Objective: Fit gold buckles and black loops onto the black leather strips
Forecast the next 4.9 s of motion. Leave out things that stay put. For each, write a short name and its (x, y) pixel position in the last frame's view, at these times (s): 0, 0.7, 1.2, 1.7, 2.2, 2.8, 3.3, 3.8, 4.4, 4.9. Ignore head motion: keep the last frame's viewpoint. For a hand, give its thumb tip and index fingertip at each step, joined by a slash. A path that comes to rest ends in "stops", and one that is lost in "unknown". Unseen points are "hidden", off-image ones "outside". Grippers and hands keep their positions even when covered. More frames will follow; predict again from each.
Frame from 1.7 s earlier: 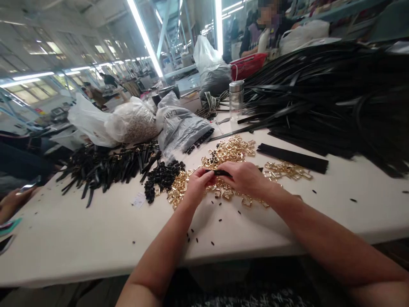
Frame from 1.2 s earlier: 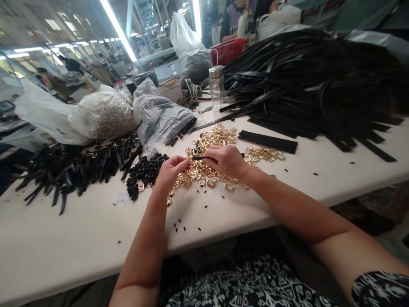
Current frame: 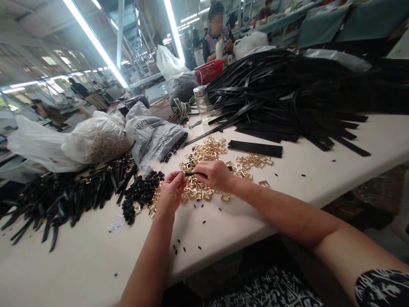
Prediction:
black leather strip: (196, 173) (194, 174) (198, 173) (200, 166) (194, 174) (195, 173) (196, 173) (195, 178) (197, 176) (196, 175)

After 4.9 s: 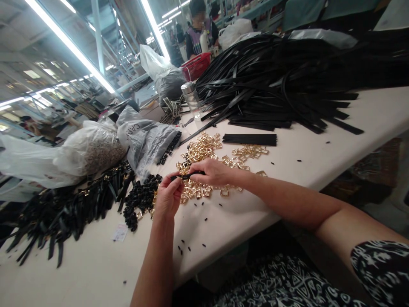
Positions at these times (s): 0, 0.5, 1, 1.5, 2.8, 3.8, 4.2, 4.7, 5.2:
black leather strip: (192, 174) (189, 174) (192, 175) (193, 176) (189, 177) (188, 162) (183, 151) (182, 141) (181, 147)
small black loop: hidden hidden hidden hidden hidden hidden hidden (158, 178) (166, 170)
left hand: (181, 178)/(177, 174) (187, 176)/(183, 175) (183, 176)/(181, 178) (184, 177)/(182, 178) (188, 180)/(185, 171) (185, 178)/(182, 177) (192, 178)/(191, 177) (158, 178)/(157, 176) (166, 171)/(165, 173)
right hand: (193, 177)/(191, 178) (191, 176)/(190, 179) (189, 178)/(190, 179) (195, 180)/(190, 183) (192, 178)/(199, 181) (189, 180)/(189, 174) (186, 174)/(182, 175) (193, 158)/(197, 163) (192, 164)/(197, 169)

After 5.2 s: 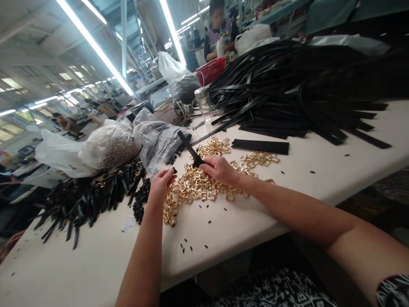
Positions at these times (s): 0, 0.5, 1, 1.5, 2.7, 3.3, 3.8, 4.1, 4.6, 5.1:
black leather strip: (190, 149) (185, 155) (183, 164) (189, 166) (178, 184) (178, 179) (183, 176) (178, 171) (177, 173) hidden
small black loop: (174, 171) (190, 171) (195, 172) (199, 174) (197, 185) (196, 177) (196, 178) hidden hidden hidden
left hand: (175, 171)/(173, 173) (189, 171)/(187, 173) (196, 176)/(192, 171) (200, 179)/(197, 174) (195, 188)/(196, 182) (193, 178)/(196, 174) (195, 176)/(199, 174) (198, 177)/(199, 171) (181, 171)/(188, 172) unknown
right hand: (200, 167)/(205, 172) (198, 171)/(204, 176) (200, 176)/(206, 182) (202, 179)/(202, 183) (201, 189)/(201, 193) (205, 179)/(202, 182) (200, 180)/(197, 185) (197, 177)/(199, 182) (196, 177)/(192, 172) (223, 131)/(218, 130)

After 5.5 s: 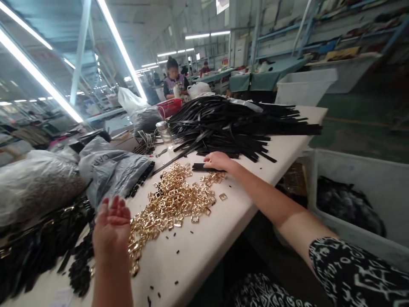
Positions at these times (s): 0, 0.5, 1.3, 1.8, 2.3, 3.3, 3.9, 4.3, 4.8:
black leather strip: (203, 168) (191, 166) (182, 201) (177, 181) (179, 185) (170, 196) (176, 194) (175, 188) (173, 194)
gold buckle: hidden hidden hidden hidden hidden (161, 200) (168, 196) (166, 191) (167, 196)
left hand: (108, 205)/(107, 202) (159, 197)/(156, 193) (153, 197)/(153, 195) (167, 200)/(167, 200) (169, 203)/(165, 201) (164, 200)/(161, 201) (168, 201)/(167, 197) (160, 203)/(166, 211) (159, 197)/(162, 203)
right hand: (205, 165)/(205, 163) (194, 166)/(196, 171) (176, 201)/(178, 202) (175, 174)/(179, 174) (177, 173)/(177, 159) (170, 201)/(168, 196) (171, 198)/(172, 199) (173, 192)/(175, 192) (170, 198)/(169, 195)

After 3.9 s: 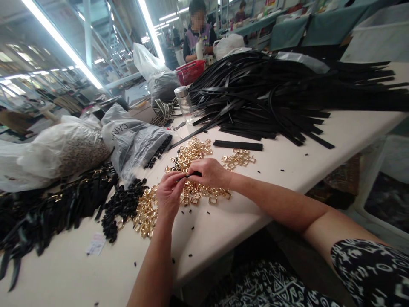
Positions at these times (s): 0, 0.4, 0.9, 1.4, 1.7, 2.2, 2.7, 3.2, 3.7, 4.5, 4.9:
black leather strip: (194, 173) (193, 166) (191, 172) (190, 177) (191, 170) (190, 171) (191, 171) (199, 170) (186, 176) (193, 176) (189, 176)
left hand: (185, 179)/(185, 175) (177, 182)/(183, 190) (176, 174)/(179, 180) (179, 175)/(182, 181) (144, 185)/(146, 183) (147, 180)/(144, 184) (176, 173)/(176, 175) (177, 175)/(175, 176) (184, 178)/(181, 177) (184, 177)/(180, 181) (181, 176)/(178, 180)
right hand: (189, 177)/(190, 178) (191, 170)/(193, 170) (188, 176)/(187, 173) (186, 177)/(191, 178) (189, 172)/(193, 173) (188, 172)/(191, 173) (186, 172)/(189, 173) (187, 176)/(193, 178) (185, 179)/(177, 167) (188, 180)/(190, 178) (183, 181)/(183, 176)

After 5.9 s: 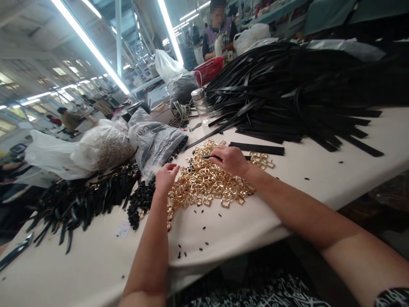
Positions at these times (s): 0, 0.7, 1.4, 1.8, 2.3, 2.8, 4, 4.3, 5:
black leather strip: (215, 157) (217, 159) (213, 162) (208, 160) (187, 173) (195, 173) (187, 182) (187, 183) (195, 171)
small black loop: hidden hidden (182, 168) (173, 176) (171, 178) (178, 178) hidden hidden hidden
left hand: (181, 168)/(178, 169) (177, 173)/(180, 171) (184, 170)/(182, 167) (171, 177)/(169, 173) (168, 178)/(168, 177) (176, 181)/(174, 180) (180, 183)/(179, 180) (179, 182)/(177, 181) (150, 182)/(147, 181)
right hand: (210, 158)/(212, 159) (209, 161)/(211, 161) (208, 163)/(210, 163) (201, 163)/(203, 163) (177, 175)/(181, 175) (182, 180)/(190, 181) (184, 186)/(179, 173) (185, 185)/(186, 182) (192, 174)/(195, 174)

